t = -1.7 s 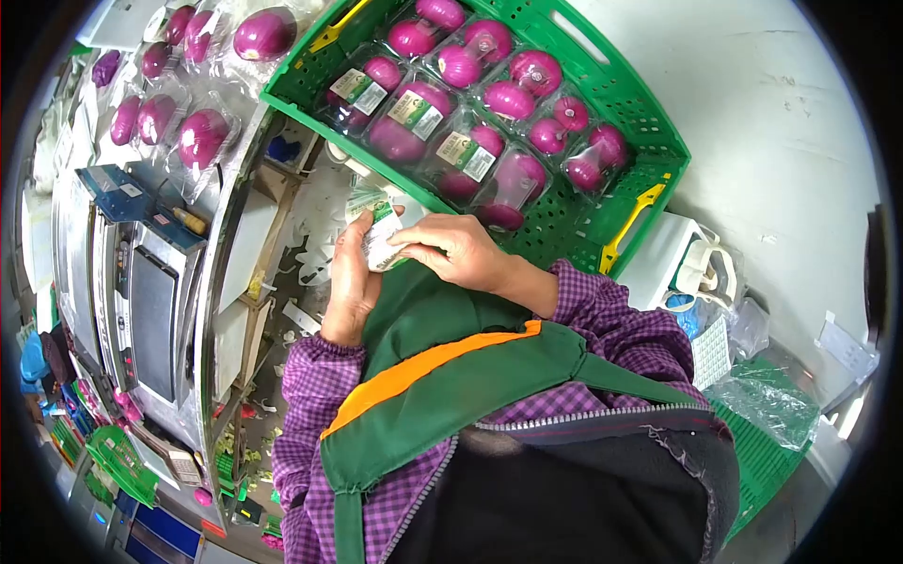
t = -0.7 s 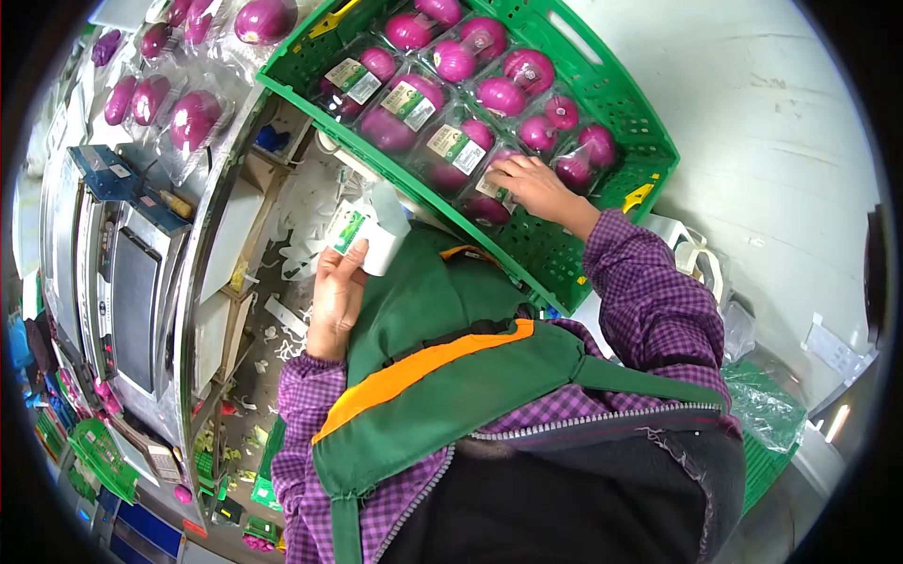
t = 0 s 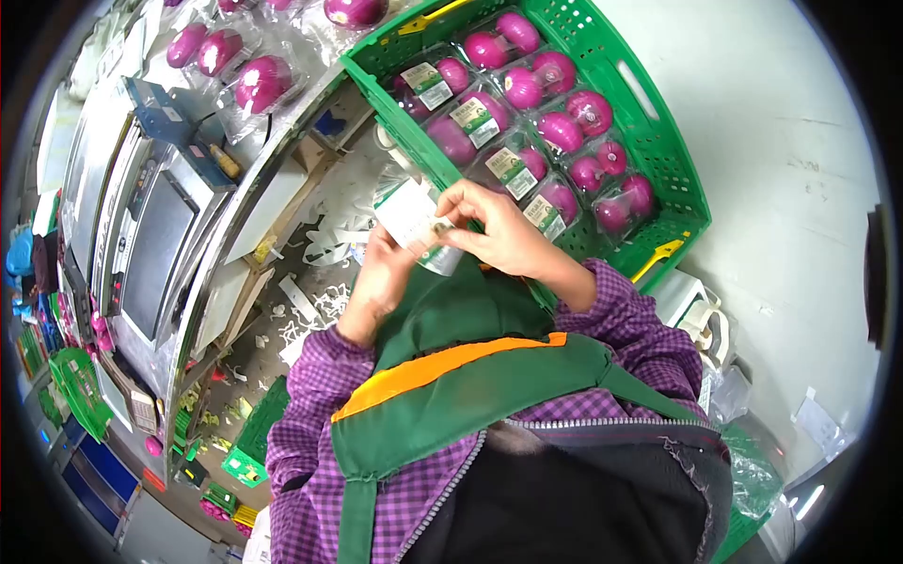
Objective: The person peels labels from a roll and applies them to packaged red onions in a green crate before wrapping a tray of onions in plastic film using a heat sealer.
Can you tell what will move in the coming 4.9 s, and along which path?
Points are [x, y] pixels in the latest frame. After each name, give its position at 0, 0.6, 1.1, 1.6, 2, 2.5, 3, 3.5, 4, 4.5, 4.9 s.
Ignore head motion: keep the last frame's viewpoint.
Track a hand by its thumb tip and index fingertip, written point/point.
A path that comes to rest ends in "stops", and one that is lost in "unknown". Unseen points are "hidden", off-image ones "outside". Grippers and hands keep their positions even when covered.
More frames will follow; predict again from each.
roll of printed labels: [416, 223] [393, 186] [395, 201] [409, 182] [389, 188] [410, 190] [410, 182] [419, 179] [419, 207] [415, 214] [437, 185]
green and white label: [412, 216] [452, 181] [495, 37] stops
green and white label: hidden hidden hidden hidden hidden hidden [406, 173] [419, 181] [562, 90] [541, 79] [543, 77]
left hand: [425, 227]/[422, 197] [350, 177]/[365, 166] [372, 193]/[384, 184] [401, 185]/[401, 165] [357, 150]/[376, 134] [378, 161]/[397, 149] [373, 147]/[394, 147] [387, 162]/[403, 159] [371, 179]/[386, 174] [388, 197]/[403, 193] [407, 184]/[426, 176]
right hand: [443, 236]/[440, 211] [470, 176]/[458, 167] [497, 35]/[493, 13] [447, 131]/[450, 123] [444, 211]/[425, 180] [442, 185]/[424, 161] [427, 171]/[413, 150] [442, 192]/[433, 183] [562, 74]/[561, 64] [550, 83]/[537, 57] [461, 176]/[462, 169]

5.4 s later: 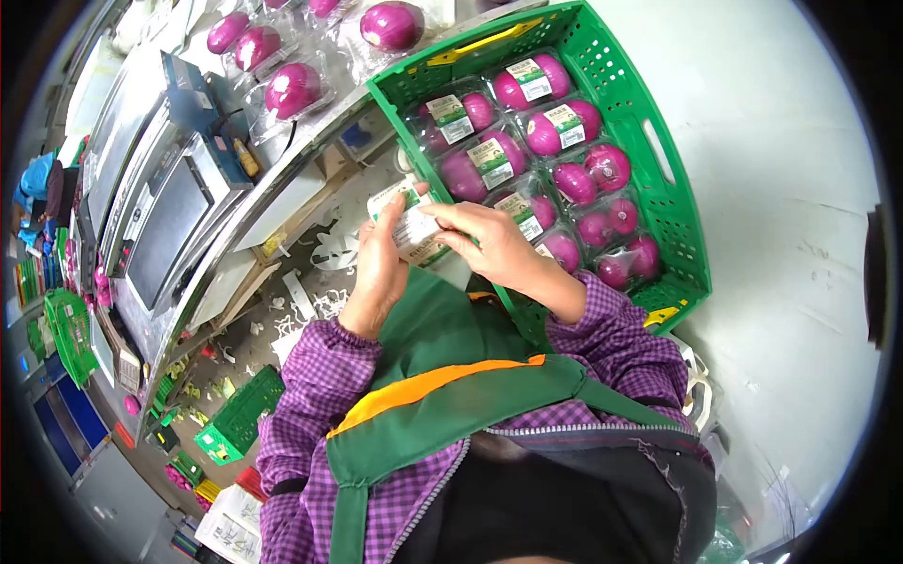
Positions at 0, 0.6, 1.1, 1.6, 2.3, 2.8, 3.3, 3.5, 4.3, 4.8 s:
roll of printed labels: [409, 223] [406, 242] [403, 242] [424, 246] [428, 242] [411, 242] [433, 242] [438, 254] [450, 266] [420, 256]
green and white label: [416, 228] [603, 183] [597, 176] stops
green and white label: hidden hidden hidden [423, 240] [479, 259] [613, 225] stops
green and white label: hidden hidden hidden hidden hidden hidden hidden [442, 247] [451, 268] [643, 271]
left hand: [391, 196]/[416, 185] [367, 211]/[381, 200] [385, 224]/[400, 216] [384, 204]/[409, 193] [378, 208]/[396, 198] [385, 220]/[400, 212] [414, 229]/[435, 217] [425, 234]/[445, 223] [422, 225]/[445, 218] [381, 213]/[400, 201]
right hand: [441, 243]/[427, 213] [606, 168]/[607, 157] [611, 183]/[598, 161] [457, 276]/[458, 260] [506, 265]/[502, 256] [615, 223]/[619, 206] [564, 232]/[567, 213] [467, 280]/[472, 269] [466, 292]/[460, 275] [643, 256]/[644, 248]

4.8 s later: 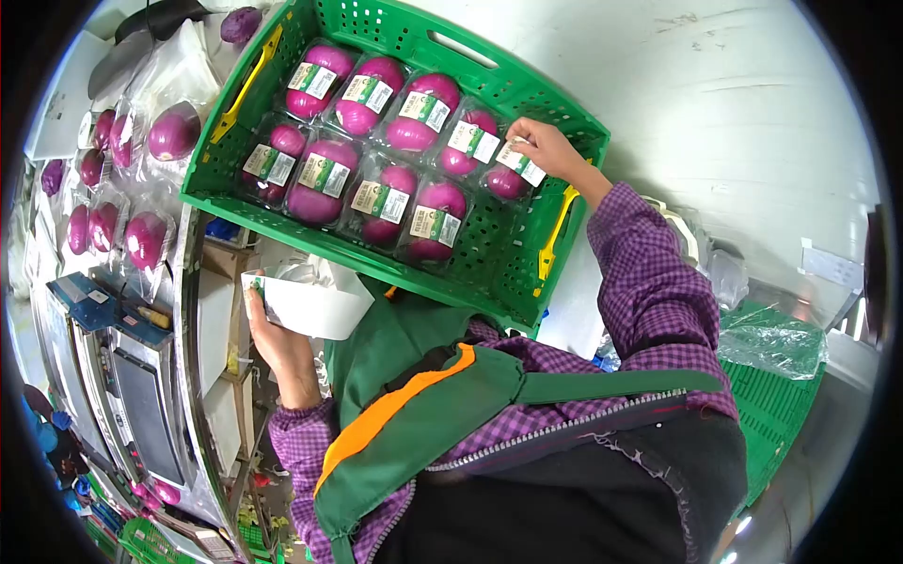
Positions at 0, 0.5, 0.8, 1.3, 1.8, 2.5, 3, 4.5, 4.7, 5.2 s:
roll of printed labels: [306, 300] [295, 290] [294, 294] [286, 294] [253, 334] [230, 358] [213, 378] hidden hidden hidden
clear tray with one large red onion: hidden hidden hidden hidden [166, 491] [166, 491] [166, 491] [166, 491] [166, 491] [182, 505]
left hand: [250, 292]/[262, 269] [261, 290]/[273, 270] [260, 292]/[272, 274] [263, 293]/[270, 277] [220, 326]/[237, 306] [212, 358]/[219, 343] [191, 380]/[199, 362] [185, 500]/[187, 492] [188, 503]/[196, 504] [184, 515]/[179, 520]
right hand: [512, 149]/[508, 141] [508, 154]/[498, 138] [518, 162]/[512, 161] [459, 145]/[455, 144] [283, 337]/[243, 324] [244, 362]/[221, 352] [207, 372]/[203, 371] [148, 481]/[147, 480] [165, 515]/[159, 513] [148, 487]/[130, 473]

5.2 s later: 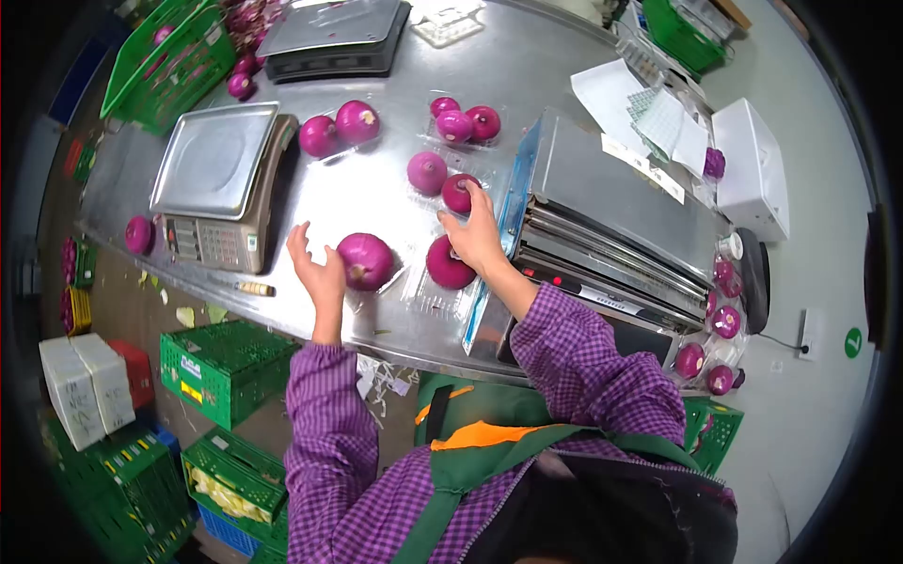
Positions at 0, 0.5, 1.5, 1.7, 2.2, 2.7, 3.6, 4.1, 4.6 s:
clear tray of two red onions: [444, 183] [431, 181] [667, 234] [666, 233] [666, 233] [666, 233] [608, 362] [593, 387] [571, 422]
sheet of clear plastic film: hidden hidden [621, 275] [621, 275] [638, 296] [652, 215] [601, 357] [590, 385] [564, 416]
left hand: [331, 250]/[311, 224] [390, 180]/[400, 150] [652, 235]/[656, 207] [630, 238]/[630, 212] [627, 301]/[611, 266] [667, 155]/[652, 159] [619, 316]/[602, 335] [555, 355]/[557, 366] [601, 406]/[606, 388]
right hand: [437, 217]/[465, 180] [441, 196]/[471, 173] [692, 261]/[705, 238] [708, 287]/[716, 276] [719, 312]/[717, 310] [720, 204]/[709, 197] [664, 347]/[645, 352] [674, 385]/[664, 392] [607, 430]/[600, 409]

